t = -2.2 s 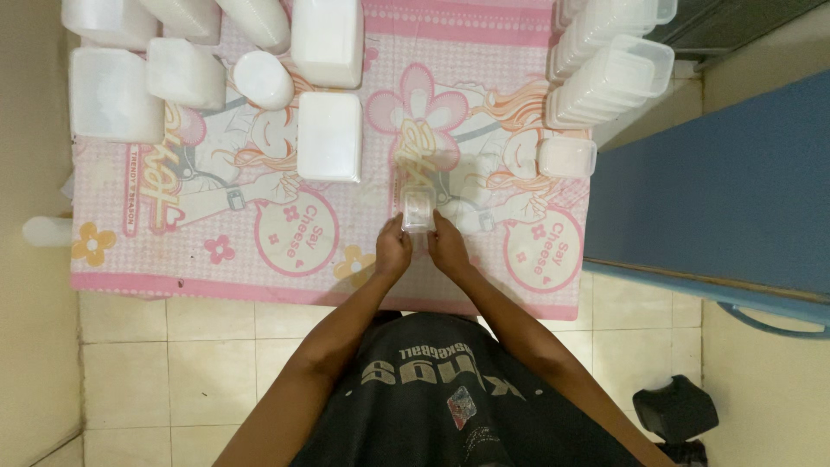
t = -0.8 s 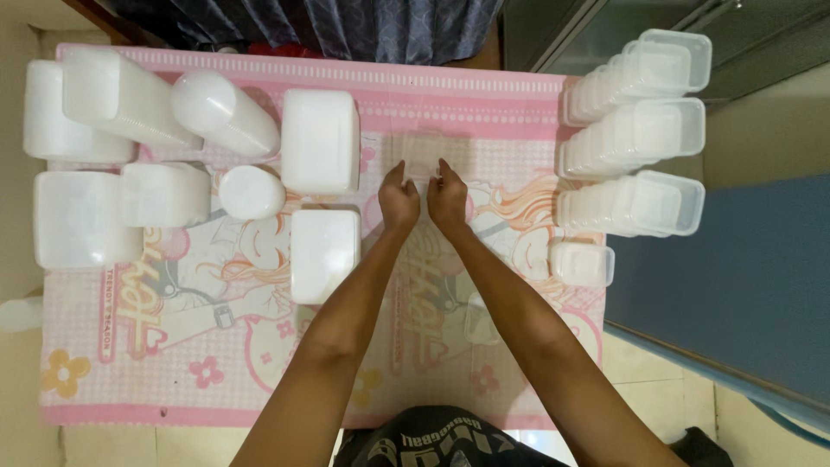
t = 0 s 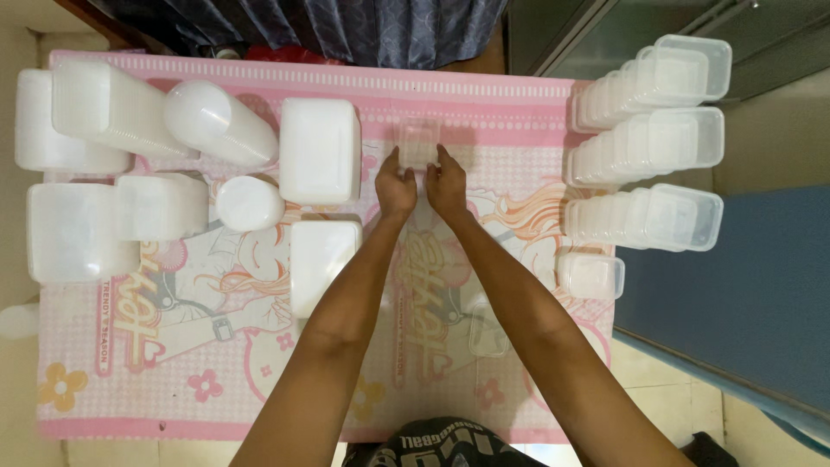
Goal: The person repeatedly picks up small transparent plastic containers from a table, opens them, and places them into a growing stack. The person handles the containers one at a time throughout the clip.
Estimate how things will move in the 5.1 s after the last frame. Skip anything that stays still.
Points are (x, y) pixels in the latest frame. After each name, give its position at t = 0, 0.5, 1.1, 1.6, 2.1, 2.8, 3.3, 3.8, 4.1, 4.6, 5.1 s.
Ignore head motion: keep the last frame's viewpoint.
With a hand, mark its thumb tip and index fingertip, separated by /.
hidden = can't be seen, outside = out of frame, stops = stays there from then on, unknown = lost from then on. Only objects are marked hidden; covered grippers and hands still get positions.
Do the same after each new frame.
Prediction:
small clear plastic lid: (488, 327) (488, 327) (479, 356) (476, 348) (425, 294) (415, 241) (417, 249) (427, 260) stops
small clear plastic container: (590, 275) (590, 275) (590, 275) (590, 275) (590, 275) (590, 275) (590, 275) (590, 275) (590, 275) (590, 275) (573, 286)
small clear plastic lid: (594, 275) (594, 275) (594, 275) (594, 275) (594, 275) (594, 275) (594, 275) (594, 275) (594, 275) (594, 275) (577, 287)
left hand: (409, 169)/(396, 147) (445, 291)/(440, 266) (467, 369)/(465, 349) (463, 366)/(464, 348) (412, 319)/(411, 303) (406, 263)/(399, 246) (411, 273)/(396, 249) (435, 392)/(429, 370) (467, 403)/(462, 378) (554, 361)/(550, 337) (566, 307)/(559, 285)
right hand: (430, 163)/(440, 142) (472, 278)/(481, 258) (496, 371)/(505, 354) (496, 366)/(498, 349) (438, 308)/(443, 289) (424, 256)/(432, 236) (429, 264)/(439, 245) (481, 372)/(492, 355) (515, 390)/(527, 372) (589, 368)/(610, 353) (607, 311)/(622, 296)

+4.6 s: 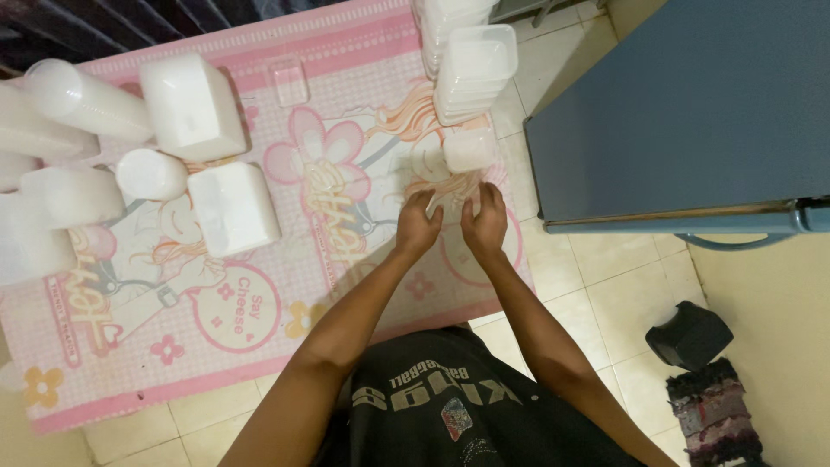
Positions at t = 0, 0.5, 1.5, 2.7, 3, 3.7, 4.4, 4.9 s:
small clear plastic container: (469, 149) (461, 153) (376, 221) (363, 210) (363, 206) (355, 212) (348, 207) (349, 206)
small clear plastic lid: (471, 148) (462, 152) (374, 219) (364, 210) (371, 204) (361, 210) (355, 205) (356, 204)
left hand: (441, 206)/(433, 188) (449, 166)/(440, 151) (349, 237)/(341, 222) (334, 226)/(325, 214) (337, 212)/(329, 198) (334, 216)/(323, 198) (332, 207)/(321, 191) (332, 206)/(318, 187)
right hand: (469, 200)/(482, 182) (480, 154)/(490, 138) (391, 223)/(396, 199) (376, 208)/(373, 206) (370, 208)/(360, 209) (343, 194)/(343, 178) (338, 185)/(334, 179) (340, 177)/(334, 182)

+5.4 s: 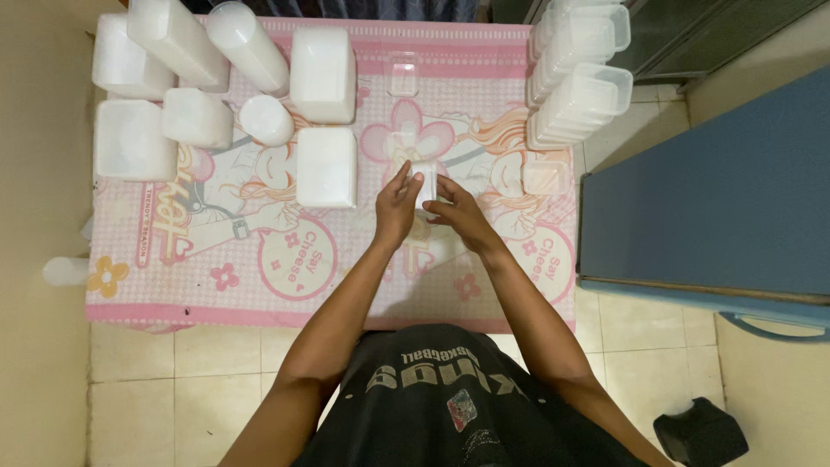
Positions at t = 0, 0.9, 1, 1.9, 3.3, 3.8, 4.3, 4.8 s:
small clear plastic container: (424, 188) (428, 194) (425, 194) (428, 203) (422, 206) (430, 204) stops
small clear plastic lid: (433, 188) (440, 198) (438, 198) (443, 207) (443, 204) (449, 201) (458, 197) (459, 199)
left hand: (419, 178)/(410, 163) (427, 202)/(415, 180) (424, 200)/(416, 180) (424, 206)/(417, 186) (414, 193)/(411, 174) (435, 209)/(418, 185) (447, 214)/(432, 180) (443, 219)/(431, 201)
right hand: (429, 203)/(430, 176) (437, 222)/(431, 188) (437, 225)/(429, 189) (445, 229)/(432, 198) (452, 179)/(435, 176) (450, 199)/(451, 176) (446, 203)/(445, 187) (458, 205)/(454, 189)

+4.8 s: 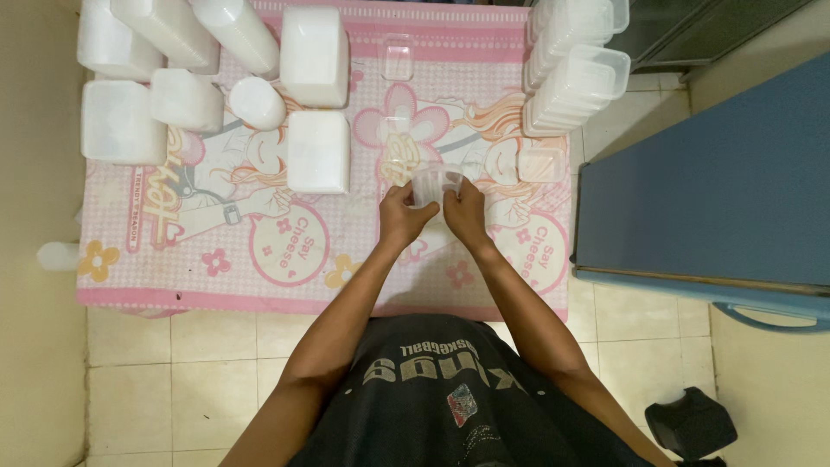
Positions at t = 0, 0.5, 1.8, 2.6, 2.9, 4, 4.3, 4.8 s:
small clear plastic container: (427, 185) (424, 190) (408, 201) (410, 183) (408, 132) (402, 49) (400, 53) (393, 57)
left hand: (437, 206)/(425, 187) (432, 205)/(414, 182) (398, 209)/(388, 195) (397, 200)/(392, 184) (395, 149)/(389, 131) (397, 70)/(384, 51) (397, 76)/(383, 57) (414, 134)/(408, 119)
right hand: (452, 192)/(449, 175) (441, 214)/(436, 184) (446, 204)/(461, 189) (424, 197)/(427, 177) (423, 147)/(426, 128) (408, 66)/(417, 48) (404, 67)/(415, 49) (436, 129)/(446, 111)

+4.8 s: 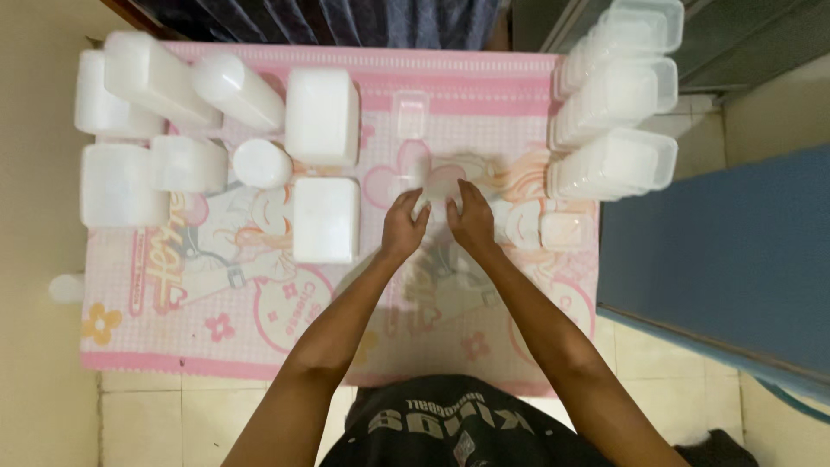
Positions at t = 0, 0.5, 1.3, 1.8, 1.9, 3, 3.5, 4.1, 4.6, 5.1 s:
small clear plastic lid: (469, 266) (461, 273) (445, 261) (406, 208) (403, 203) (402, 197) (415, 210) stops
small clear lidded container: (564, 230) (564, 230) (564, 230) (564, 230) (564, 230) (564, 230) (564, 230) (564, 230) (552, 233) (539, 248)
left hand: (427, 209)/(420, 191) (448, 289)/(442, 273) (425, 275)/(428, 256) (394, 231)/(389, 217) (391, 216)/(383, 203) (391, 211)/(376, 190) (430, 282)/(420, 266) (525, 285)/(517, 267) (544, 248)/(538, 226) (527, 258)/(525, 241)
right hand: (450, 201)/(461, 181) (476, 286)/(483, 267) (462, 263)/(468, 253) (426, 221)/(429, 210) (421, 207)/(425, 196) (417, 197)/(422, 188) (475, 263)/(481, 252) (560, 290)/(575, 280) (577, 248)/(591, 234) (573, 259)/(581, 249)

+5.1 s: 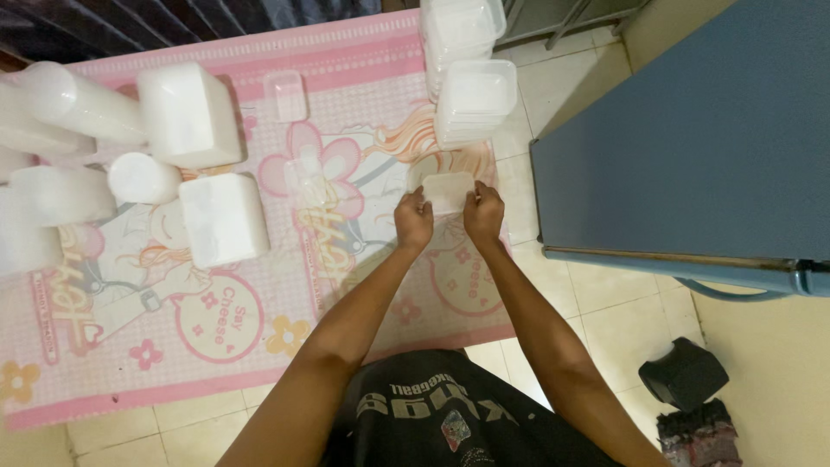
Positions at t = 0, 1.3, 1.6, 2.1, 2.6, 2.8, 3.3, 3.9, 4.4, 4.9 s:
small clear lidded container: (447, 193) (375, 221) (377, 219) (372, 226) (367, 233) (369, 234) (371, 237) (371, 239) (369, 236) (375, 231)
left hand: (427, 203)/(422, 187) (346, 242)/(340, 230) (342, 238)/(337, 227) (353, 229)/(342, 209) (351, 235)/(340, 215) (350, 236)/(339, 214) (352, 235)/(345, 215) (350, 241)/(339, 220) (344, 238)/(335, 217) (355, 240)/(341, 217)
right hand: (471, 194)/(476, 182) (384, 226)/(389, 221) (387, 224)/(386, 222) (376, 220)/(370, 215) (359, 219)/(358, 208) (363, 215)/(358, 207) (367, 220)/(359, 213) (366, 211)/(355, 214) stops

